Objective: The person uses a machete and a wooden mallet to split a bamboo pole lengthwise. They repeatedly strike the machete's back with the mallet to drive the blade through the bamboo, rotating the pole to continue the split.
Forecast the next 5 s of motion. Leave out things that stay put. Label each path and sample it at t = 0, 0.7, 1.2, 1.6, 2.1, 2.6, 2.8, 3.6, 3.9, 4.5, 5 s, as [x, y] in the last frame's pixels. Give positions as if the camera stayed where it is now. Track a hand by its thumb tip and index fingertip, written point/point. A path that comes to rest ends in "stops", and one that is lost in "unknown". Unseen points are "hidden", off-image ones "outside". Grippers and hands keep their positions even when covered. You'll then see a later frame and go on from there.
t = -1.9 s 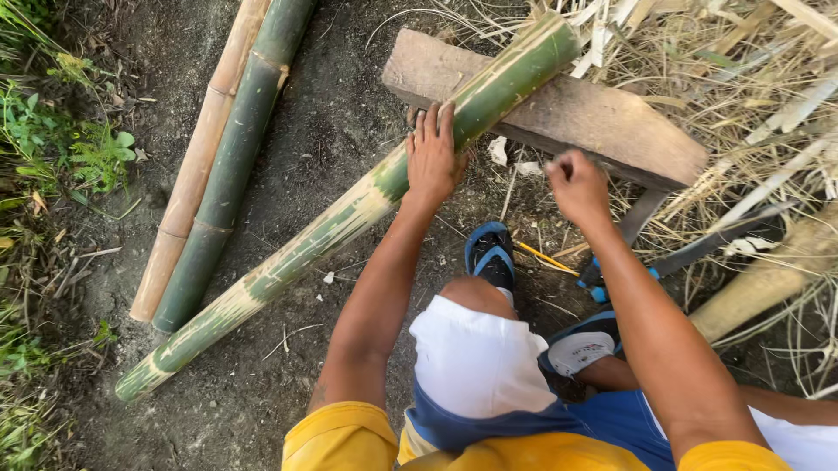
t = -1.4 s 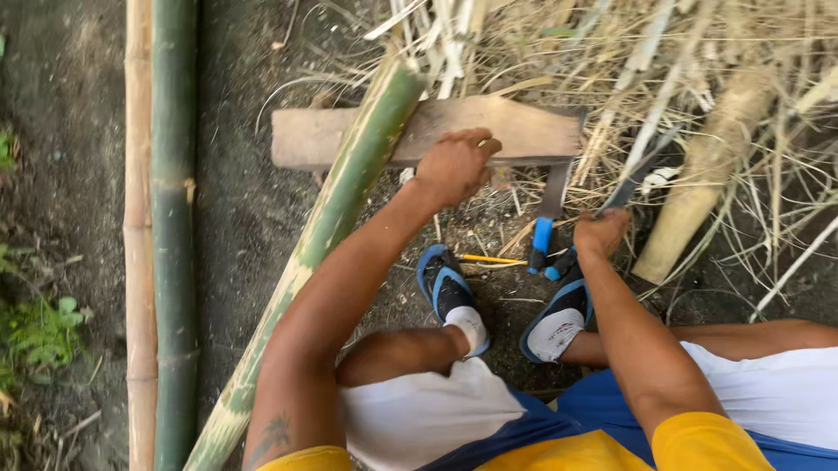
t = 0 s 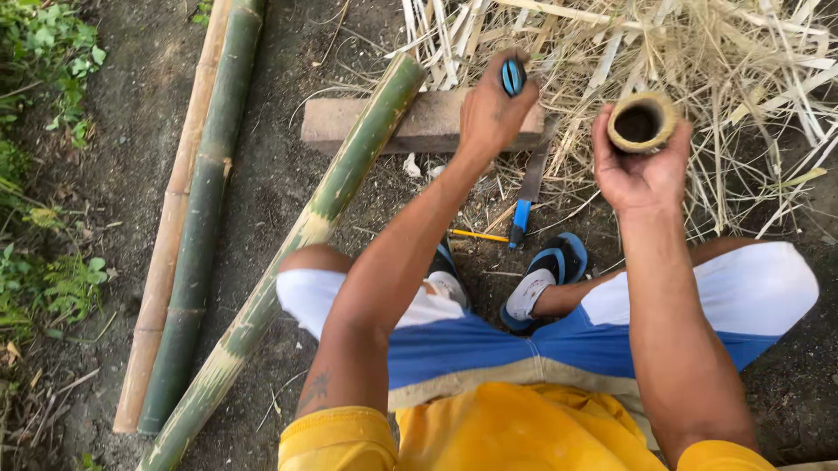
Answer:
blue-handled machete: [513, 76] [322, 134] [165, 182] [214, 164] [245, 129] [296, 97] [339, 105] [368, 115] [384, 137] [364, 144] [332, 141]
pale bamboo mallet: [642, 122] [426, 107] [364, 121] [382, 140] [410, 145] [474, 135] [489, 144] [489, 151] [559, 67] [513, 62] [408, 178]
right hand: [678, 105]/[633, 98] [433, 79]/[410, 94] [381, 168]/[402, 117] [411, 198]/[425, 140] [439, 197]/[446, 170] [487, 198]/[497, 179] [496, 204]/[508, 188] [497, 208]/[509, 194] [553, 131]/[582, 92] [506, 121]/[522, 78] [429, 215]/[430, 172]

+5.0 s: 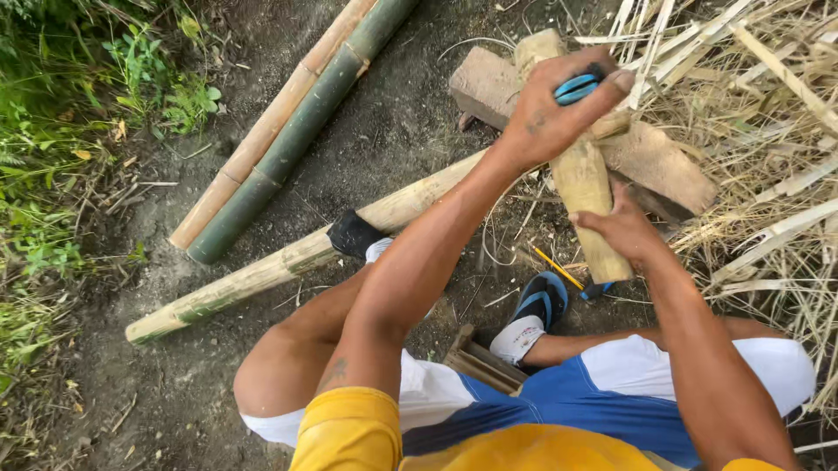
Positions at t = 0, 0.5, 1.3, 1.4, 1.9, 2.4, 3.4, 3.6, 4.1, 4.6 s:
partly peeled green bamboo pole: [380, 220] [380, 220] [380, 220] [380, 220] [448, 191] [533, 186] stops
blue-handled machete: [576, 92] [445, 116] [437, 131] [429, 138] [634, 167] [602, 130] [597, 154] stops
pale bamboo mallet: [576, 164] [762, 99] [553, 153] [479, 188] [612, 117] outside [615, 190] [617, 175] [614, 190] [605, 178]
left hand: [623, 81]/[611, 94] [372, 86]/[385, 100] [409, 97]/[416, 116] [444, 94]/[442, 115] [688, 158]/[676, 162] [577, 94]/[579, 119] [506, 189]/[507, 172] [419, 251]/[417, 252] stops
right hand: [578, 214]/[603, 172] [686, 163]/[716, 154] [550, 205]/[590, 184] [478, 241]/[500, 203] [585, 199]/[601, 175] [830, 196]/outside [605, 249]/[636, 212] [612, 241]/[639, 207] [603, 251]/[644, 210] [591, 240]/[629, 207]

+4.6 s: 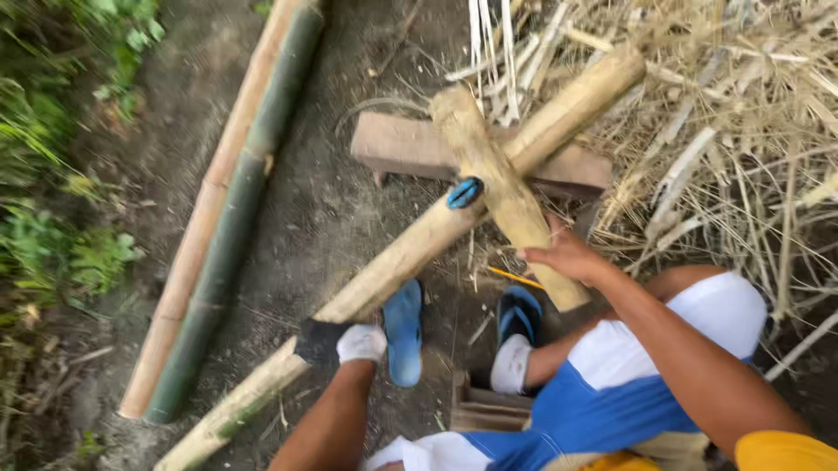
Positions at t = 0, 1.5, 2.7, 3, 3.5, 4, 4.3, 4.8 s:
blue-handled machete: [463, 194] [429, 187] [358, 196] [328, 217] [346, 235] [463, 152] [447, 149] [356, 185]
pale bamboo mallet: [507, 196] [688, 110] [505, 173] [649, 93] [421, 254] [703, 102] [545, 157] [676, 117]
left hand: [379, 329]/[378, 335] [439, 176]/[447, 172] [323, 150]/[331, 170] [264, 202]/[281, 210] [358, 175]/[362, 193] [444, 120]/[456, 135] [451, 127]/[463, 141] [296, 133]/[314, 150]
right hand: [521, 255]/[539, 211] [657, 163]/[685, 132] [526, 217]/[532, 193] [616, 120]/[621, 114] [442, 291]/[441, 267] [681, 144]/[720, 99] [585, 194]/[614, 154] [653, 157]/[677, 120]

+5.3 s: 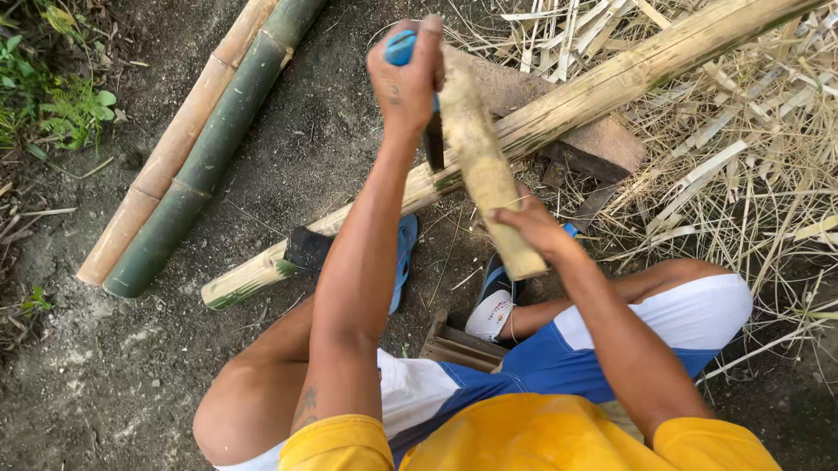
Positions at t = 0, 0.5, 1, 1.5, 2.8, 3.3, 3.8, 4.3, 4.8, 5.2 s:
blue-handled machete: [429, 105] [358, 127] [314, 154] [379, 127] [400, 120] [392, 133] [337, 143] [329, 155] [321, 158] [284, 191]
pale bamboo mallet: [482, 164] [593, 112] [631, 87] [405, 213] [555, 119] [458, 173] [745, 104] [455, 166] [414, 173] [492, 112]
left hand: [425, 27]/[428, 54] [298, 72]/[315, 85] [219, 114]/[249, 124] [418, 107]/[413, 125] [353, 58]/[366, 72] [349, 71]/[360, 95] [257, 89]/[283, 107] [266, 102]/[283, 120] [241, 114]/[262, 128] [197, 154]/[223, 166]
right hand: [496, 214]/[508, 179] [520, 182]/[538, 154] [584, 135]/[608, 108] [412, 253]/[422, 214] [554, 181]/[573, 151] [469, 214]/[482, 194] [716, 95]/[727, 67] [469, 220]/[481, 203] [448, 204]/[466, 184] [492, 175]/[497, 154]

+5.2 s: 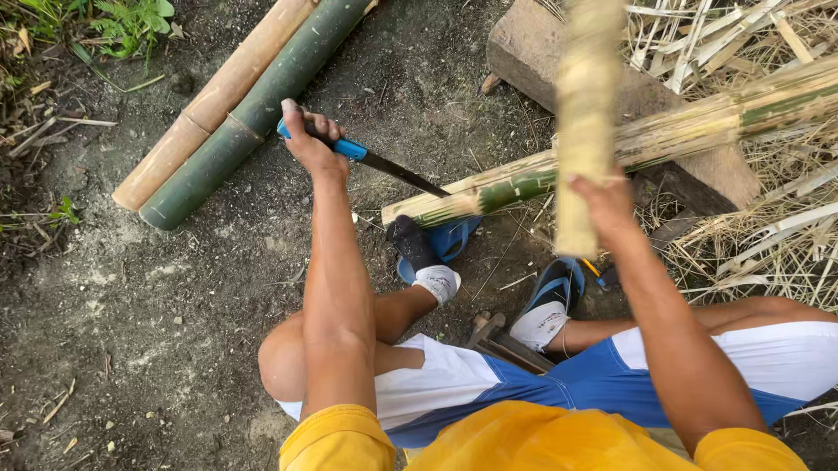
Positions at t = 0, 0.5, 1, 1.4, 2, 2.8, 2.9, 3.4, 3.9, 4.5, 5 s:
partly peeled green bamboo pole: [648, 141] [648, 141] [648, 141] [648, 141] [648, 141] [642, 120] [640, 122] [555, 164] [442, 193] [464, 184] [577, 172]
blue-handled machete: [360, 156] [377, 156] [368, 144] [430, 132] [675, 164] [679, 184] [681, 179] [663, 184] [675, 181] [680, 171] [708, 104]
pale bamboo mallet: [587, 120] [447, 192] [421, 193] [475, 174] [719, 136] [759, 132] [766, 128] [744, 125] [756, 131] [760, 130] [764, 175]
left hand: [288, 99]/[308, 118] [347, 94]/[351, 111] [340, 94]/[342, 103] [466, 122]/[445, 116] [644, 257]/[674, 272] [616, 159]/[647, 94] [614, 162]/[644, 99] [580, 179]/[591, 112] [545, 180]/[556, 122] [575, 185]/[597, 127] [747, 110]/[765, 79]
right hand: [571, 182]/[578, 163] [451, 224]/[460, 212] [434, 234]/[447, 220] [488, 205]/[478, 212] [723, 190]/[682, 179] [716, 192]/[698, 180] [717, 189]/[697, 178] [702, 184]/[681, 178] [710, 188]/[695, 177] [728, 178]/[699, 168] [721, 231]/[708, 218]

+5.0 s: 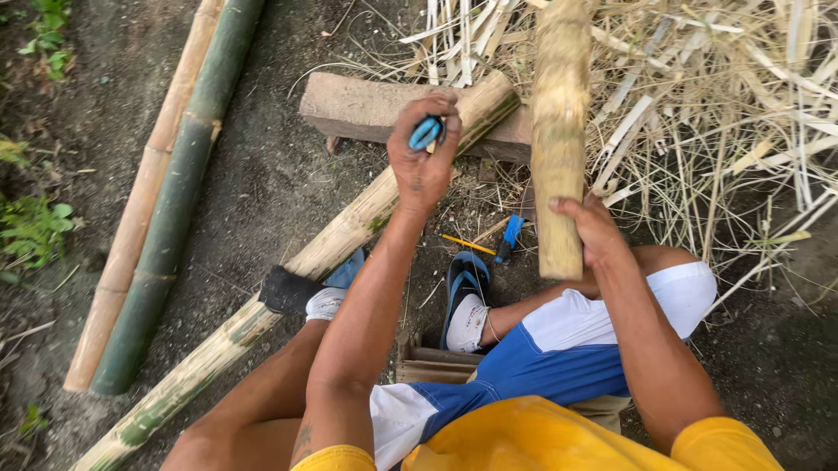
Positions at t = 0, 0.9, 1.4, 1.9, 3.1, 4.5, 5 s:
blue-handled machete: [426, 135] [535, 150] [528, 149] [485, 145] [300, 158] [270, 191] [238, 194]
pale bamboo mallet: [560, 137] [564, 181] [569, 180] [578, 92] [547, 100] [377, 222] [429, 194]
left hand: [461, 123]/[448, 99] [589, 244]/[579, 222] [575, 232]/[560, 216] [527, 125]/[515, 127] [241, 122]/[249, 143] [241, 135]/[250, 153] [150, 142]/[177, 158]
right hand: [552, 201]/[547, 190] [550, 247]/[552, 238] [561, 242]/[575, 227] [568, 147]/[594, 104] [535, 137]/[544, 110] [391, 264]/[398, 224] [439, 246]/[455, 200]

